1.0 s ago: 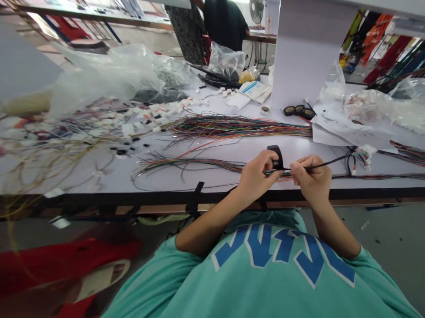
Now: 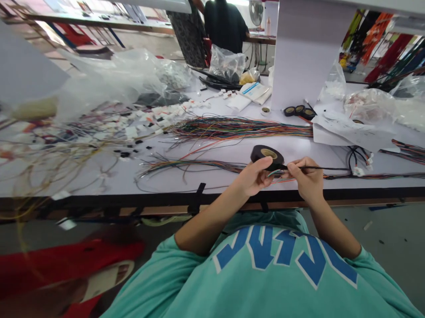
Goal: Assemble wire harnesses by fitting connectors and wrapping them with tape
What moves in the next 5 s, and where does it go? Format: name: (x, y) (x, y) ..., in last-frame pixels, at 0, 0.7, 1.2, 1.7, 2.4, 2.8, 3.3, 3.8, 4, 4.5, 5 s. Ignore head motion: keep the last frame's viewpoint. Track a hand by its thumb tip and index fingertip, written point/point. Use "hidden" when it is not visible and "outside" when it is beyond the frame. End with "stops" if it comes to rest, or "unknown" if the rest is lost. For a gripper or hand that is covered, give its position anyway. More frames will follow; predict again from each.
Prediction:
black tape roll: (267, 158) (280, 165) (279, 150) (266, 170) (282, 165) (292, 149) (282, 150) (296, 164) (298, 167) (296, 151) (289, 150)
multicolored wire harness with taped branches and white connectors: (284, 169) (288, 170) (284, 169) (287, 168) (289, 169) (291, 165) (294, 167) (303, 166) (304, 165) (299, 165) (304, 164)
left hand: (275, 158)/(275, 167) (284, 171)/(281, 173) (278, 163)/(272, 159) (276, 193)/(275, 164) (287, 167)/(286, 173) (290, 162)/(285, 160) (293, 157)/(288, 164) (298, 173)/(295, 164) (298, 167)/(298, 168) (298, 162)/(290, 159) (302, 160)/(297, 158)
right hand: (287, 164)/(293, 172) (294, 158)/(302, 172) (287, 162)/(290, 171) (291, 158)/(296, 172) (288, 162)/(292, 172) (300, 157)/(301, 165) (302, 158)/(304, 168) (305, 154)/(313, 168) (314, 152)/(317, 168) (305, 157)/(308, 165) (314, 156)/(317, 167)

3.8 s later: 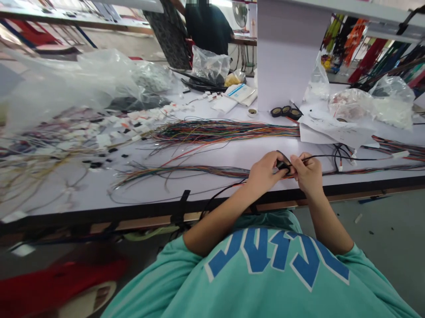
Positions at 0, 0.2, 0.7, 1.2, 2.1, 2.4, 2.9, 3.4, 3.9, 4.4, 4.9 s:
black tape roll: (283, 164) (285, 166) (282, 151) (274, 151) (286, 150) (280, 147) (284, 176) (268, 167) (261, 167) (267, 158) (260, 174)
multicolored wire harness with taped branches and white connectors: (290, 165) (290, 165) (285, 165) (290, 164) (291, 162) (289, 163) (279, 161) (255, 156) (246, 163) stops
left hand: (285, 173)/(282, 164) (285, 167)/(285, 167) (284, 162)/(277, 159) (286, 159)/(282, 158) (286, 156)/(282, 154) (291, 138)/(288, 156) (285, 164)/(276, 161) (261, 152)/(255, 154) (251, 150)/(246, 158) (249, 156)/(248, 160) (248, 155)/(249, 157)
right hand: (290, 154)/(299, 167) (297, 151)/(302, 167) (290, 157)/(294, 164) (298, 155)/(303, 166) (298, 152)/(299, 160) (293, 154)/(296, 162) (275, 150)/(285, 156) (245, 147)/(254, 148) (247, 178)/(248, 170) (254, 169)/(254, 155) (265, 165)/(251, 163)

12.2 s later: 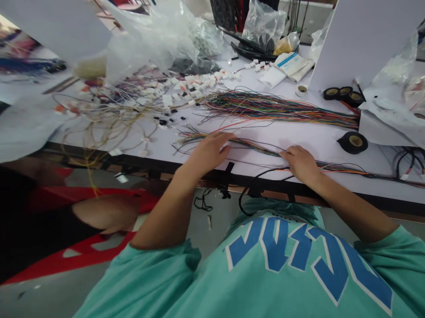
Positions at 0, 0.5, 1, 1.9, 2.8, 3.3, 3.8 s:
multicolored wire harness with taped branches and white connectors: (274, 153) (271, 157) (271, 158) (281, 158) (302, 167) stops
left hand: (228, 146)/(236, 136) (225, 135)/(223, 124) (210, 113)/(211, 109) (245, 167)/(244, 169) (235, 177)/(231, 186) (236, 176)/(232, 183) (237, 175)/(233, 183)
right hand: (287, 157)/(277, 154) (286, 162)/(275, 160) (286, 163)/(274, 161) (299, 156)/(295, 160) (319, 153)/(315, 157) (321, 167)/(317, 172) (321, 167)/(319, 173)

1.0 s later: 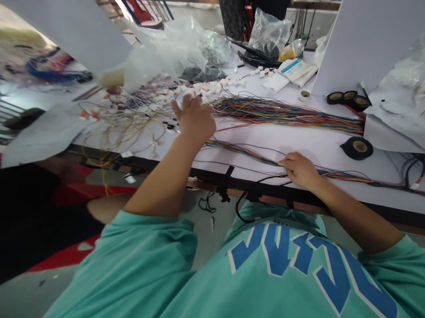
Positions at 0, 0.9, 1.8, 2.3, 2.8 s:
multicolored wire harness with taped branches and white connectors: (272, 163) (282, 163) (304, 172) stops
left hand: (213, 118)/(215, 114) (245, 171)/(245, 173) (234, 181)/(230, 190) (235, 180)/(231, 187) (236, 179)/(232, 187)
right hand: (287, 168)/(275, 166) (300, 161)/(296, 165) (321, 159)/(317, 162) (323, 173)/(319, 178) (323, 173)/(321, 179)

